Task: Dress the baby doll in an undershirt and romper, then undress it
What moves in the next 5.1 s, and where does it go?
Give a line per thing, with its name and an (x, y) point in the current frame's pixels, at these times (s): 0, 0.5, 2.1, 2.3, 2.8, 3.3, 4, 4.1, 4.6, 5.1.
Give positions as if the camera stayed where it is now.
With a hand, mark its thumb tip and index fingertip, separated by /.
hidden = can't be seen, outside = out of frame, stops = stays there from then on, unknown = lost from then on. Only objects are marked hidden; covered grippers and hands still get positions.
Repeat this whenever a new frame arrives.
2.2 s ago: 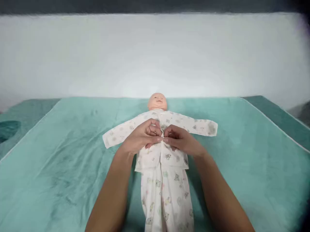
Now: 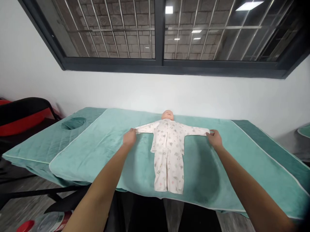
white baby shirt with teal print: hidden outside hidden (163, 168) (223, 148) (225, 154) (214, 150) stops
left hand: (136, 133)/(137, 131) (165, 193)/(167, 174) unknown
right hand: (206, 133)/(209, 131) (175, 196)/(176, 187) outside/(154, 190) (156, 189)/(160, 158) (216, 148)/(223, 136) (199, 145)/(200, 137) (168, 121)/(170, 123) (168, 121)/(170, 122) (170, 120)/(170, 123) (171, 121)/(172, 124)

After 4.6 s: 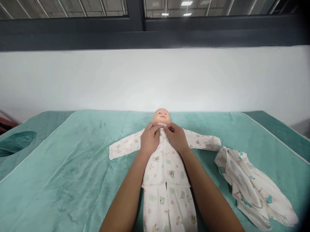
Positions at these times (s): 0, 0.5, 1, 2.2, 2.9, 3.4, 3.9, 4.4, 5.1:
bear-print baby shirt: (165, 155) (165, 156) (166, 155) (165, 155) (166, 155) (167, 155) (166, 155) (153, 158) (192, 155)
left hand: (158, 129)/(165, 127) (159, 136)/(166, 136) (159, 138)/(166, 138) (168, 154)/(167, 155) (168, 156)/(169, 156) (168, 152)/(168, 154) (168, 152)/(169, 154) (147, 141)/(148, 141) (119, 163)/(117, 159)
right hand: (166, 127)/(167, 132) (169, 132)/(170, 136) (169, 143)/(171, 148) (164, 159)/(174, 163) (174, 161)/(178, 164) (173, 158)/(176, 162) (171, 153)/(172, 157) (180, 149)/(182, 151) (221, 155)/(219, 156)

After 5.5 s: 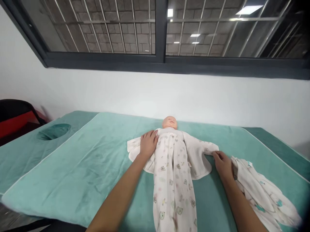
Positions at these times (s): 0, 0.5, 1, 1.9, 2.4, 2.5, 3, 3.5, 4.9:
baby doll: (171, 145) (172, 149) (173, 147) (178, 149) (174, 149) (174, 148) (172, 148) (166, 147) (169, 145)
bear-print baby shirt: (193, 151) (147, 153) (145, 153) (150, 154) (149, 156) (151, 155) (198, 155) (201, 154) (197, 156)
left hand: (156, 137)/(157, 131) (146, 134)/(148, 134) (146, 134)/(149, 133) (142, 138)/(145, 133) (145, 143)/(144, 137) (145, 144)/(143, 136) (189, 141)/(187, 136) (183, 142)/(184, 138) (164, 143)/(163, 138)
right hand: (213, 153)/(213, 155) (155, 135)/(153, 134) (149, 140)/(150, 137) (157, 134)/(160, 131) (164, 132)/(163, 129) (177, 135)/(175, 130) (199, 143)/(198, 141) (205, 142)/(203, 144) (202, 146)/(201, 145)

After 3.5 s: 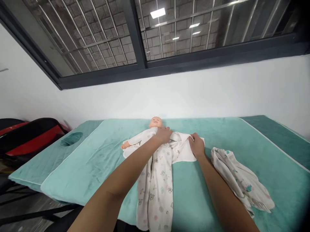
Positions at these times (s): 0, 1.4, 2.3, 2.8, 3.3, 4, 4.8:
bear-print baby shirt: (183, 148) (177, 150) (181, 149) stops
bear-print baby pants: (156, 186) (156, 186) (153, 176) (153, 177) (153, 178) (154, 176) (157, 177)
left hand: (168, 139)/(171, 135) (147, 141)/(147, 137) (145, 154)/(146, 140) (146, 150)/(144, 150) (142, 162)/(145, 152) (145, 149)/(144, 147) (146, 158)/(144, 156)
right hand: (190, 137)/(190, 139) (184, 141)/(184, 140) (163, 142)/(168, 144) (162, 143)/(167, 147) (160, 158)/(165, 151) (166, 143)/(167, 143) (164, 156)/(167, 156)

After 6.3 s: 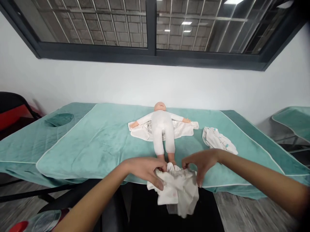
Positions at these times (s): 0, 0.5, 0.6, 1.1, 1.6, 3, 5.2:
baby doll: (162, 123) (162, 123) (162, 123) (162, 124) (162, 125) (115, 118) (115, 118)
bear-print baby shirt: (179, 129) (179, 129) (179, 129) (179, 129) (179, 129) (163, 129) hidden
bear-print baby pants: (176, 188) (171, 126) (173, 119) (144, 158) (143, 151) (144, 154) hidden
left hand: (164, 189)/(164, 173) (162, 97)/(155, 86) (172, 116)/(164, 101) (148, 138)/(147, 134) (158, 128)/(162, 130) (141, 138)/(146, 136) (146, 189)/(147, 179)
right hand: (202, 188)/(188, 173) (195, 75)/(197, 83) (187, 69)/(189, 80) (169, 113)/(171, 112) (161, 109)/(159, 111) (159, 123)/(165, 122) (221, 154)/(223, 145)

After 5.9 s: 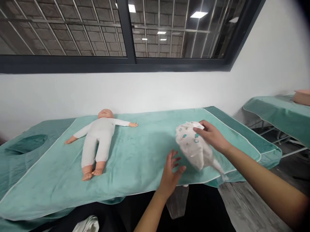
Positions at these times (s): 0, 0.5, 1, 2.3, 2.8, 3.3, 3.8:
white baby shirt with teal print: (195, 147) (172, 155) (166, 163) (156, 138) (164, 147) (158, 133) (159, 131)
white baby pants with teal print: hidden (188, 135) (211, 137) (209, 138) stops
left hand: (183, 166)/(174, 150) (157, 138)/(157, 132) (143, 150)/(137, 143) (122, 129)/(129, 122) (137, 138)/(132, 142) (140, 126)/(137, 121) (156, 129)/(154, 122)
right hand: (194, 128)/(197, 130) (201, 124)/(200, 128) (224, 126)/(226, 128) (196, 122)/(185, 118) (185, 129)/(188, 134) (171, 123)/(172, 120) (164, 127)/(163, 126)

